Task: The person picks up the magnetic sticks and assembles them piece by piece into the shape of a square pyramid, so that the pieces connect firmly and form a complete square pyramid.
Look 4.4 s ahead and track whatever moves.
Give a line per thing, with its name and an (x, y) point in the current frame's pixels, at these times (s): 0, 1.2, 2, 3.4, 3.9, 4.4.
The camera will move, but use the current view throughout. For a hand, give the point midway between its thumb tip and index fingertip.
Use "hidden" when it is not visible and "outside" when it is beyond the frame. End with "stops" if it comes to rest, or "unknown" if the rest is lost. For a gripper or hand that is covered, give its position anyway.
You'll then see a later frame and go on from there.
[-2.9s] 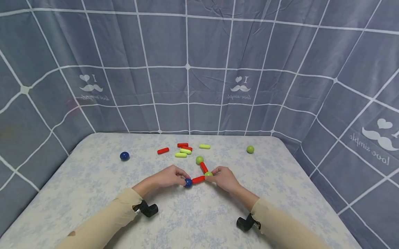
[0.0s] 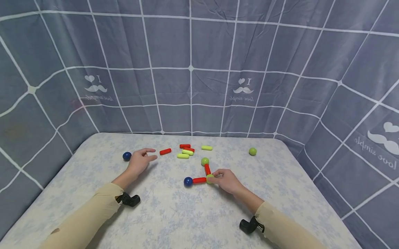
red magnetic stick: (165, 151) (166, 151) (178, 155) (197, 163) stops
left hand: (153, 153) (163, 152) (175, 156) (192, 161) (158, 155) (130, 152)
right hand: (206, 180) (203, 160) stops

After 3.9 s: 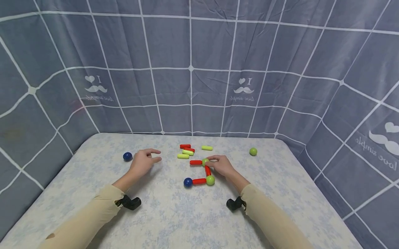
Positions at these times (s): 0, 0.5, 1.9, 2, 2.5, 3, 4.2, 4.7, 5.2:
blue magnetic ball: (128, 157) (128, 157) (132, 156) (134, 157) (154, 158) (173, 162) (186, 163) stops
left hand: (159, 155) (130, 152) (128, 156) (132, 156) (152, 157) (171, 161) (185, 164) stops
right hand: (203, 162) (204, 162) (203, 162) (203, 162) (203, 162) (203, 162) (209, 153) (202, 152) (202, 158)

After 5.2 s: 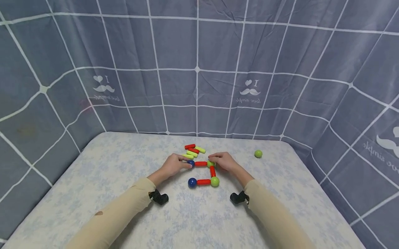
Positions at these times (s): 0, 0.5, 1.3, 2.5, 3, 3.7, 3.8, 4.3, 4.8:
red magnetic stick: (201, 164) (201, 164) (202, 165) (216, 171) (212, 169) (204, 167) stops
blue magnetic ball: (191, 164) (191, 164) (191, 165) (213, 163) (204, 164) (193, 167) stops
left hand: (190, 164) (187, 163) (192, 184) (194, 169) (192, 177) (195, 188) (195, 188) (188, 167) (185, 157)
right hand: (206, 159) (207, 162) (208, 164) (219, 181) (218, 175) (210, 166) stops

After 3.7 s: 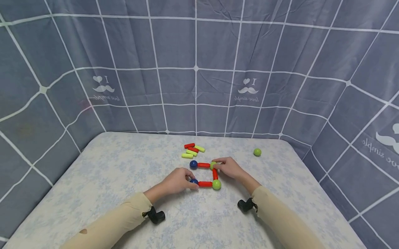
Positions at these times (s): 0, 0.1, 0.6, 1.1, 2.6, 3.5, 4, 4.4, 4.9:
yellow-green magnetic stick: (188, 156) (188, 156) (188, 156) (188, 156) (186, 169) (193, 173) stops
left hand: (196, 185) (196, 186) (189, 165) (185, 156) (185, 169) (190, 174) (189, 174) (191, 176) (191, 178)

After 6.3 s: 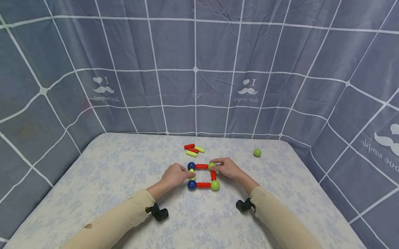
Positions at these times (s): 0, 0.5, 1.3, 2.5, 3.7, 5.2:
yellow-green magnetic stick: (191, 154) (191, 154) (192, 154) (192, 152) (192, 155) (191, 164)
left hand: (189, 178) (185, 160) (187, 155) (187, 156) (190, 157) (189, 166)

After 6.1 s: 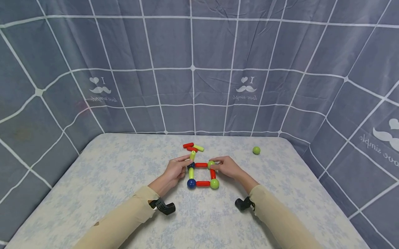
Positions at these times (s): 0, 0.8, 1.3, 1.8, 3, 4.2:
magnetic stick and ball assembly: (206, 184) (206, 184) (206, 184) (206, 184) (199, 181) (196, 175)
red magnetic stick: (201, 165) (201, 165) (201, 165) (201, 165) (211, 166) (216, 171)
blue magnetic ball: (191, 165) (191, 165) (191, 165) (191, 165) (203, 160) (215, 164)
yellow-green magnetic stick: (191, 174) hidden hidden hidden (197, 165) (205, 165)
yellow-green magnetic stick: (192, 157) (194, 171) (193, 175) (192, 174) (191, 164) (198, 158)
left hand: (190, 158) (190, 173) (191, 176) (190, 177) (187, 169) (192, 161)
right hand: (207, 164) (207, 164) (207, 164) (207, 164) (215, 174) (213, 172)

